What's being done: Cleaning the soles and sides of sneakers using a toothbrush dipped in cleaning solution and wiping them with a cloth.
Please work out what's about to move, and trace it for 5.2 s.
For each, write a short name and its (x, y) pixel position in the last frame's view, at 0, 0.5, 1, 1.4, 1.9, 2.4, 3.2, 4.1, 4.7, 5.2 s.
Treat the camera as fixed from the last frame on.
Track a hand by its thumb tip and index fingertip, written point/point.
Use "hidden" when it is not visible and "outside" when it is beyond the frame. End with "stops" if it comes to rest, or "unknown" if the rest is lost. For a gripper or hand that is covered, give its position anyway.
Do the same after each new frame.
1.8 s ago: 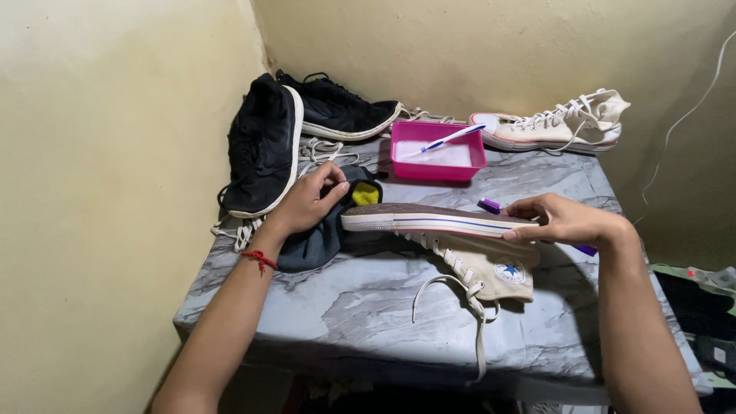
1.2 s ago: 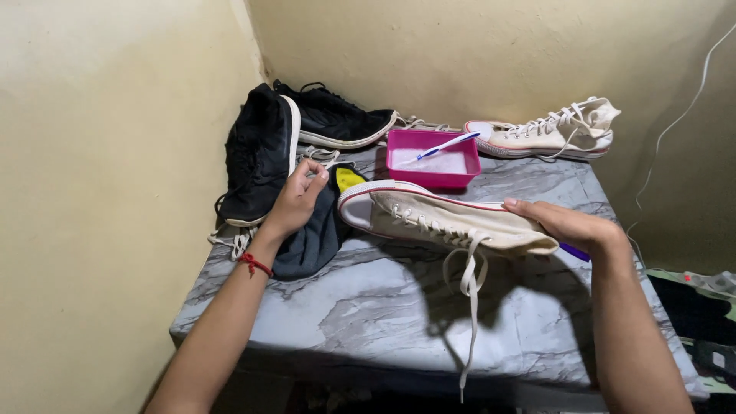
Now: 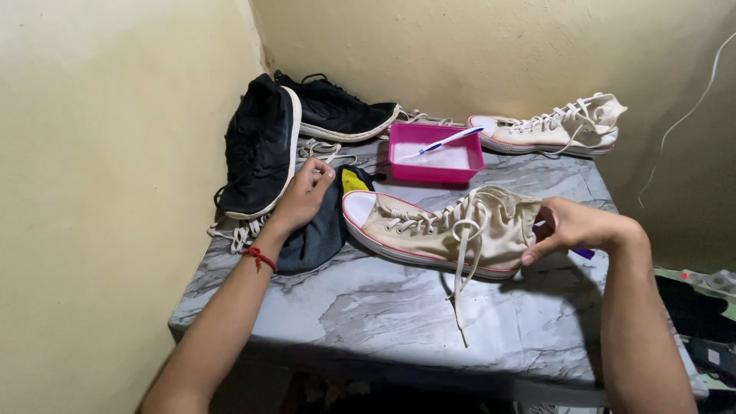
cream high-top sneaker: (451, 233) (446, 223) (447, 224) (458, 223) stops
grey and yellow cloth: (319, 228) (318, 227) (320, 207) (358, 230) (342, 225) (341, 228) (367, 237) (352, 240) (355, 242) (358, 243)
left hand: (332, 171)/(330, 177) (335, 175)/(330, 182) (313, 146)/(315, 149) (381, 236)/(364, 217) (344, 182)/(343, 193) (385, 222)/(376, 212) (384, 219)/(369, 223) (362, 221)/(361, 232) (373, 260)/(382, 238) (377, 268)/(396, 237)
right hand: (519, 265)/(544, 234) (511, 233)/(505, 213) (516, 221)/(515, 195) (514, 223)/(517, 195) (519, 214)/(530, 215) (521, 220)/(540, 215) (523, 217)/(542, 214) (523, 212)/(541, 212) (525, 207)/(539, 206) (524, 204)/(535, 205)

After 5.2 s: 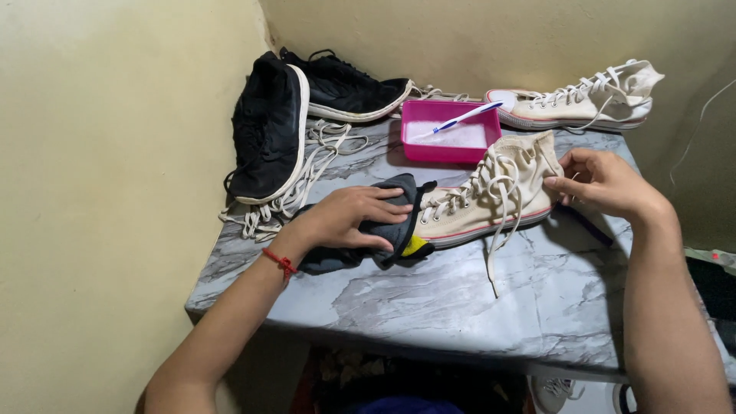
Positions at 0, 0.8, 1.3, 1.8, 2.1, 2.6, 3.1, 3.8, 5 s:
cream high-top sneaker: (481, 201) (477, 202) (481, 204) (470, 221) stops
grey and yellow cloth: (370, 227) (353, 221) (351, 229) (351, 227) (349, 219) (348, 222) (349, 225) (347, 226) (352, 220)
purple toothbrush: (582, 222) (582, 222) (582, 222) (573, 212) (561, 184) (520, 158) (510, 151) (490, 145) (487, 145)
left hand: (390, 252)/(410, 220) (378, 191)/(379, 186) (389, 204)/(388, 191) (395, 216)/(379, 206) (379, 197)/(376, 195) (385, 200)/(376, 196) (388, 213)/(376, 194) (387, 212)/(374, 194) (399, 201)/(386, 195)
right hand: (545, 184)/(558, 184) (545, 170)/(546, 164) (546, 204)/(548, 176) (553, 206)/(556, 197) (564, 187)/(565, 185) (529, 184)/(515, 155) (514, 163)/(508, 145) (515, 147)/(503, 136) (540, 152)/(530, 115)

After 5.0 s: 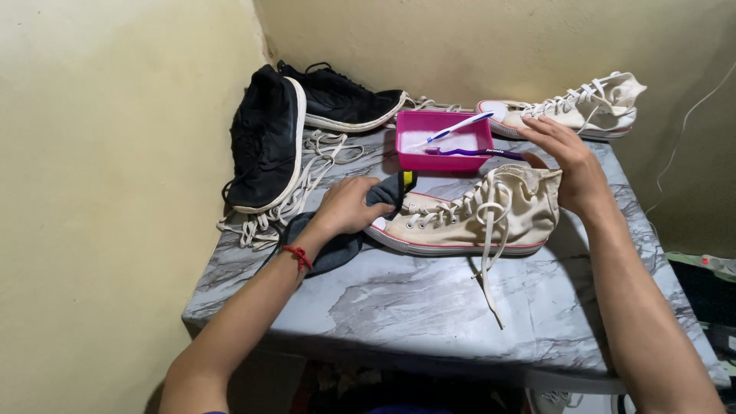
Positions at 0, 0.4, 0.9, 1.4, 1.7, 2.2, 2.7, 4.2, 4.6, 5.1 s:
cream high-top sneaker: (474, 221) (474, 221) (487, 234) (492, 233) (490, 233) (494, 233) (489, 233) (495, 234) (479, 241) (472, 237)
grey and yellow cloth: (347, 228) (352, 232) (350, 232) (367, 236) (366, 238) (375, 234) (371, 235) (375, 240) (366, 253) (359, 253)
left hand: (393, 208)/(381, 202) (397, 220)/(396, 203) (381, 203)/(403, 186) (424, 222)/(403, 193) (405, 199)/(404, 195) (415, 205)/(417, 198) (414, 201)/(399, 202) (406, 196)/(394, 212) (418, 203)/(393, 229) (403, 212)/(388, 227)
right hand: (528, 160)/(518, 125) (469, 210)/(463, 192) (481, 235)/(493, 224) (482, 231)/(499, 219) (482, 230)/(497, 217) (485, 229)/(498, 216) (483, 229)/(496, 216) (492, 231)/(500, 221) (468, 245)/(479, 234) (507, 220)/(488, 199)

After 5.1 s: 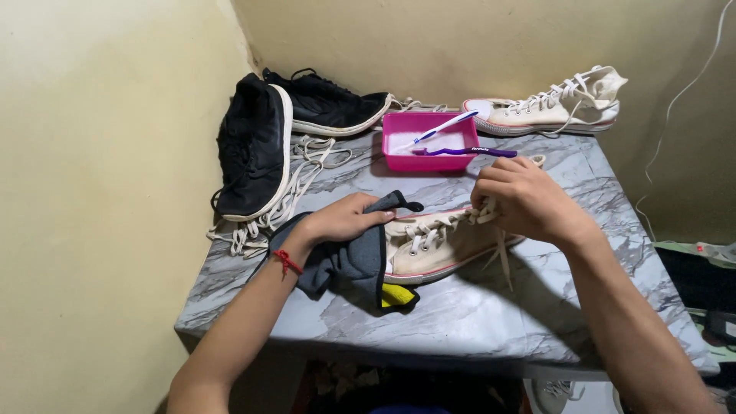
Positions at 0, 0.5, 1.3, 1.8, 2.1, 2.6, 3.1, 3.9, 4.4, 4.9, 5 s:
cream high-top sneaker: (451, 236) (447, 213) (449, 220) (442, 238) (443, 252) (444, 251) (448, 253) (445, 252) stops
grey and yellow cloth: (351, 255) (345, 235) (341, 229) (373, 247) (368, 254) (366, 257) (377, 252) (379, 247) (376, 248) stops
left hand: (392, 213)/(379, 228) (365, 153)/(360, 194) (314, 128)/(337, 134) (428, 205)/(448, 194) (424, 245)/(442, 207) (397, 237)/(411, 219) (441, 202)/(451, 179) (441, 207)/(458, 192) (436, 205)/(456, 183) (416, 221)/(434, 209) (412, 214)/(430, 207)
right hand: (498, 216)/(477, 196) (487, 188)/(487, 194) (491, 185)/(499, 198) (482, 187)/(488, 200) (478, 197)/(476, 204) (490, 199)/(492, 205) (481, 198)/(486, 209) stops

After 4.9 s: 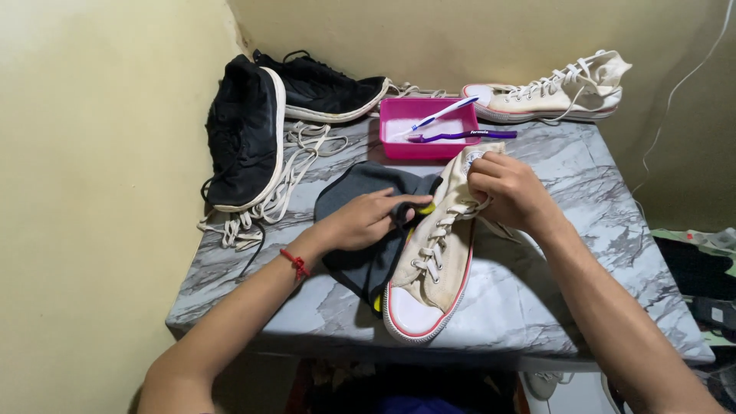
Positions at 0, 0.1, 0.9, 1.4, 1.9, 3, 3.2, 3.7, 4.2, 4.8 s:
cream high-top sneaker: (439, 244) (439, 243) (459, 238) (474, 230) (480, 227) (482, 226) (483, 226) (481, 226) (482, 226) (481, 201)
grey and yellow cloth: (368, 236) (369, 238) (370, 237) (375, 236) (372, 240) (375, 232) (376, 232) (377, 233) (370, 241) (365, 255)
left hand: (415, 211)/(433, 198) (411, 204)/(429, 197) (395, 209)/(413, 210) (394, 219)/(416, 222) (379, 204)/(398, 213) (396, 245)/(410, 249) (410, 258)/(437, 256) (402, 266)/(432, 262) (383, 215)/(359, 222) (359, 239)/(373, 224)
right hand: (482, 187)/(486, 197) (484, 188)/(485, 198) (515, 199)/(521, 193) (545, 202)/(549, 188) (556, 198)/(561, 181) (503, 207)/(561, 183) (517, 207)/(556, 195) (504, 211)/(553, 202) (506, 213)/(545, 192) (524, 193)/(514, 170)

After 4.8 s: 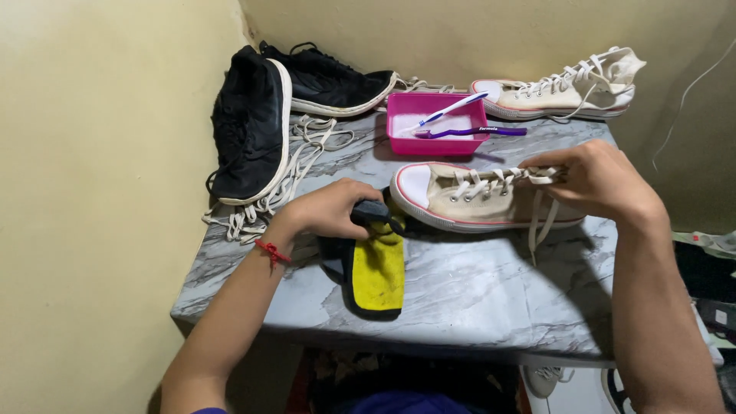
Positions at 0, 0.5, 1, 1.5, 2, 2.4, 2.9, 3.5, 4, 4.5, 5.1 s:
cream high-top sneaker: (489, 198) (455, 184) (429, 182) (435, 181) (448, 180) (451, 180) (444, 171) (402, 177) (340, 214) stops
grey and yellow cloth: (370, 251) (440, 260) (439, 257) (437, 256) (434, 252) (443, 252) (465, 230) (460, 231) (438, 212) (437, 215) (449, 210)
left hand: (364, 234)/(379, 219) (418, 244)/(437, 231) (419, 235)/(441, 219) (417, 220)/(438, 196) (408, 206)/(426, 172) (417, 203)/(426, 168) (420, 190)/(436, 168) (363, 179)/(381, 168) (341, 166)/(348, 157) (374, 149)/(378, 146) (379, 144)/(365, 117)
right hand: (533, 190)/(523, 167) (506, 183)/(486, 160) (467, 189)/(448, 165) (463, 220)/(469, 210) (461, 233)/(463, 199) (508, 217)/(517, 223) (548, 157)/(551, 150) (512, 183)/(494, 171) (508, 166)/(493, 164) (504, 188)/(533, 188) (528, 153)/(537, 141)

